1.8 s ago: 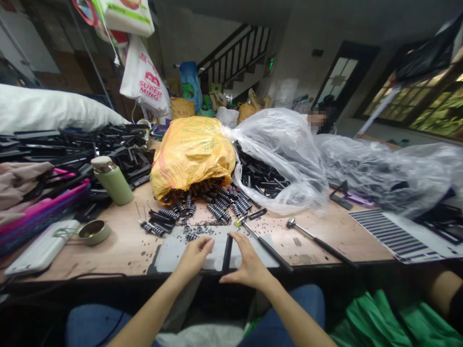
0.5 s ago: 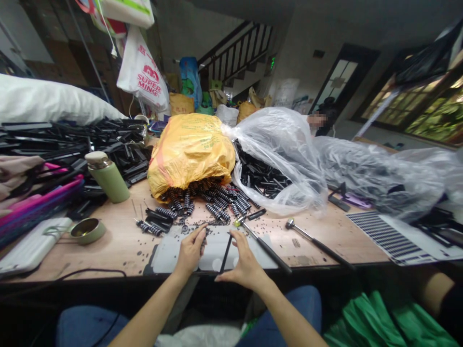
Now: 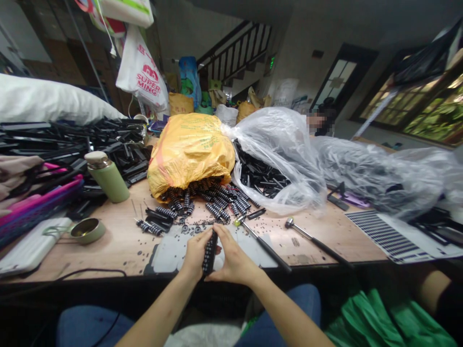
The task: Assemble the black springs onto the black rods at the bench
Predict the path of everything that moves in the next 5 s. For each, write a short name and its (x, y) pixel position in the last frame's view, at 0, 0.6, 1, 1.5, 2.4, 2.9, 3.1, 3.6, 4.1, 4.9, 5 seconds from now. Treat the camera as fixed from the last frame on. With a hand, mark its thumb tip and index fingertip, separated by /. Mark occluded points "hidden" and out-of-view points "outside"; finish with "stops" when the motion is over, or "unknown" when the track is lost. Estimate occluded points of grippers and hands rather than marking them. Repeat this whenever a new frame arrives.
hammer with yellow-green head: (263, 243) (263, 243) (262, 247) (239, 265) (265, 241) (270, 252) stops
black rod: (213, 251) (220, 240) (221, 246) (214, 249) hidden hidden hidden hidden hidden hidden hidden
black spring strip: (208, 254) (218, 242) (220, 247) (213, 251) hidden hidden hidden hidden hidden hidden hidden
black rod: hidden hidden hidden hidden hidden hidden hidden (213, 241) (213, 236) (218, 250) (219, 251)
black spring strip: hidden hidden hidden hidden hidden (190, 209) (190, 216) (196, 236) (210, 239) (213, 253) (214, 254)
left hand: (214, 232)/(217, 228) (224, 242)/(224, 230) (215, 249)/(226, 242) (231, 266)/(230, 243) (192, 193)/(191, 191) (195, 207)/(194, 203) (198, 215)/(196, 214) (212, 225)/(207, 230) (218, 236)/(217, 240) (220, 229)/(222, 233) (220, 230)/(222, 233)
right hand: (208, 283)/(214, 226) (213, 270)/(221, 228) (262, 246)/(261, 253) (236, 260)/(234, 269) (258, 228)/(259, 227) (258, 190)/(256, 192) (256, 186)/(253, 189) (209, 255)/(210, 224) (225, 228)/(218, 229) (211, 281)/(220, 226) (211, 281)/(220, 226)

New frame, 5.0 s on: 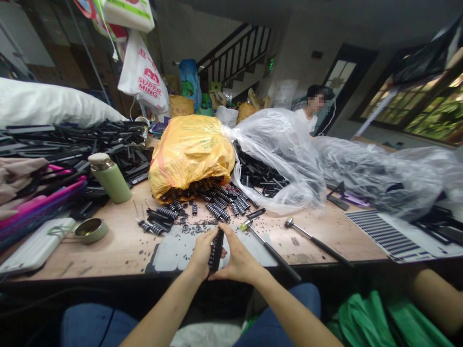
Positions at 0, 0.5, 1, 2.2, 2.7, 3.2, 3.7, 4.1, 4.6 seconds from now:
hammer with yellow-green head: (271, 251) (271, 251) (265, 248) (224, 266) (264, 242) stops
black rod: (218, 250) (229, 242) (222, 245) (215, 244) hidden hidden hidden hidden hidden
black spring strip: (213, 253) (226, 245) (220, 247) (214, 246) hidden hidden hidden hidden hidden
left hand: (220, 229)/(222, 233) (225, 249)/(231, 236) (219, 251)/(226, 242) (225, 256)/(227, 238) (195, 203)/(194, 197) (197, 193)/(199, 194) unknown
right hand: (211, 279)/(220, 226) (230, 256)/(237, 231) (259, 244)/(259, 252) (220, 257)/(220, 263) (258, 238)/(260, 245) (247, 192)/(247, 188) (235, 191)/(234, 185) (261, 189)/(264, 187) (256, 200)/(253, 202)

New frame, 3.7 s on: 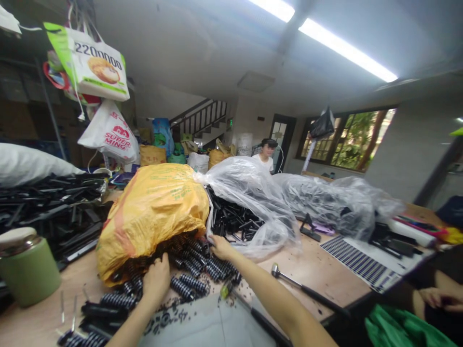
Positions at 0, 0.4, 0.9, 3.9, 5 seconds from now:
black rod: hidden hidden (239, 267) (212, 335) (185, 346)
black spring strip: hidden hidden (168, 333) hidden outside
right hand: (214, 245)/(212, 237) (241, 236)/(243, 232) (237, 254)/(235, 256) outside/(218, 302) outside/(187, 305)

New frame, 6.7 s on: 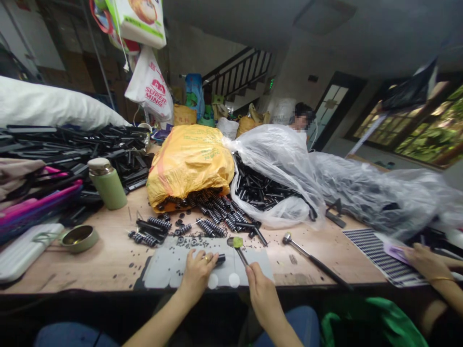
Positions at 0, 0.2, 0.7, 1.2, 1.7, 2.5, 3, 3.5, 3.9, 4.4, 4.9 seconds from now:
hammer with yellow-green head: (252, 275) (246, 276) (213, 279) (250, 258) (265, 267) stops
black rod: (214, 258) (211, 261) (210, 256) (225, 282) hidden hidden hidden hidden hidden hidden hidden
black spring strip: (213, 260) (209, 263) (209, 258) (223, 283) hidden hidden hidden hidden hidden hidden hidden
black rod: hidden hidden hidden hidden hidden (255, 220) (222, 259) (231, 249) (235, 266) (226, 262) (217, 262)
black spring strip: hidden hidden hidden hidden hidden (210, 244) (207, 242) (202, 253) (199, 258) (204, 258) (211, 263)
left hand: (207, 263)/(219, 254) (222, 276)/(221, 256) (222, 275)/(222, 252) (190, 205)/(185, 198) (181, 202)/(181, 188) (222, 230)/(218, 231) (220, 245)/(213, 251) (211, 255)/(206, 239) (205, 238)/(207, 236) (212, 235)/(216, 231) (220, 236)/(223, 242)
right hand: (247, 269)/(245, 278) (242, 268)/(240, 279) (212, 273)/(210, 275) (249, 255)/(251, 262) (252, 199)/(255, 195) (251, 217)/(248, 218) (217, 287)/(218, 235) (221, 260)/(226, 245) (231, 286)/(238, 246) (218, 292)/(234, 236) (211, 294)/(221, 235)

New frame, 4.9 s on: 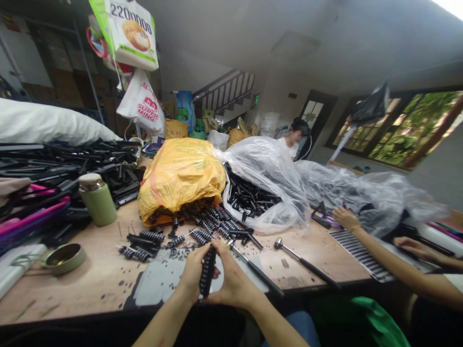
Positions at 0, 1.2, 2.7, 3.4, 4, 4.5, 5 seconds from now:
hammer with yellow-green head: (255, 268) (251, 290) (256, 267) (259, 272) stops
black rod: (211, 270) (216, 270) (216, 287) hidden hidden hidden hidden
black spring strip: (205, 272) (215, 272) (216, 289) hidden hidden hidden hidden
black rod: hidden hidden hidden (208, 263) (226, 263) (218, 260) (219, 264)
black spring strip: hidden hidden hidden (196, 258) (214, 271) (207, 257) (205, 262)
left hand: (212, 244)/(215, 250) (212, 277)/(221, 268) (218, 277)/(221, 273) (198, 238)/(196, 237) (222, 271)/(219, 275) (223, 256)/(216, 260) (210, 244)/(212, 244)
right hand: (205, 304)/(213, 243) (252, 286)/(251, 301) (254, 265)/(257, 273) (211, 257)/(212, 251) (224, 271)/(219, 261) (215, 288)/(218, 236) (211, 300)/(223, 242)

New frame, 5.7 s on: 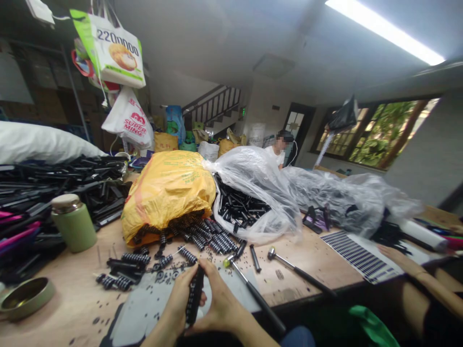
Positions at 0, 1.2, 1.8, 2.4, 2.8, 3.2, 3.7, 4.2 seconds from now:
hammer with yellow-green head: (254, 292) (254, 292) (232, 302) (207, 313) (226, 286) (241, 283) stops
black rod: (198, 294) (206, 284) (201, 287) (193, 297) (202, 303) hidden hidden hidden
black spring strip: (191, 297) (203, 286) (199, 289) (191, 300) (200, 306) hidden hidden hidden
black rod: hidden hidden hidden hidden hidden (236, 240) (228, 241) (207, 247)
black spring strip: hidden hidden hidden hidden hidden hidden (180, 263) (195, 255)
left hand: (199, 264)/(202, 272) (197, 293)/(207, 281) (188, 297)/(204, 284) (211, 319)/(212, 288) (201, 293)/(204, 291) (167, 229)/(167, 226) (188, 253)/(189, 251) (210, 248)/(203, 251)
right hand: (189, 341)/(200, 261) (210, 303)/(216, 269) (231, 290)/(228, 303) (197, 305)/(192, 311) (223, 281)/(224, 293) (240, 247)/(238, 247) (226, 238)/(227, 238) (206, 273)/(213, 241)

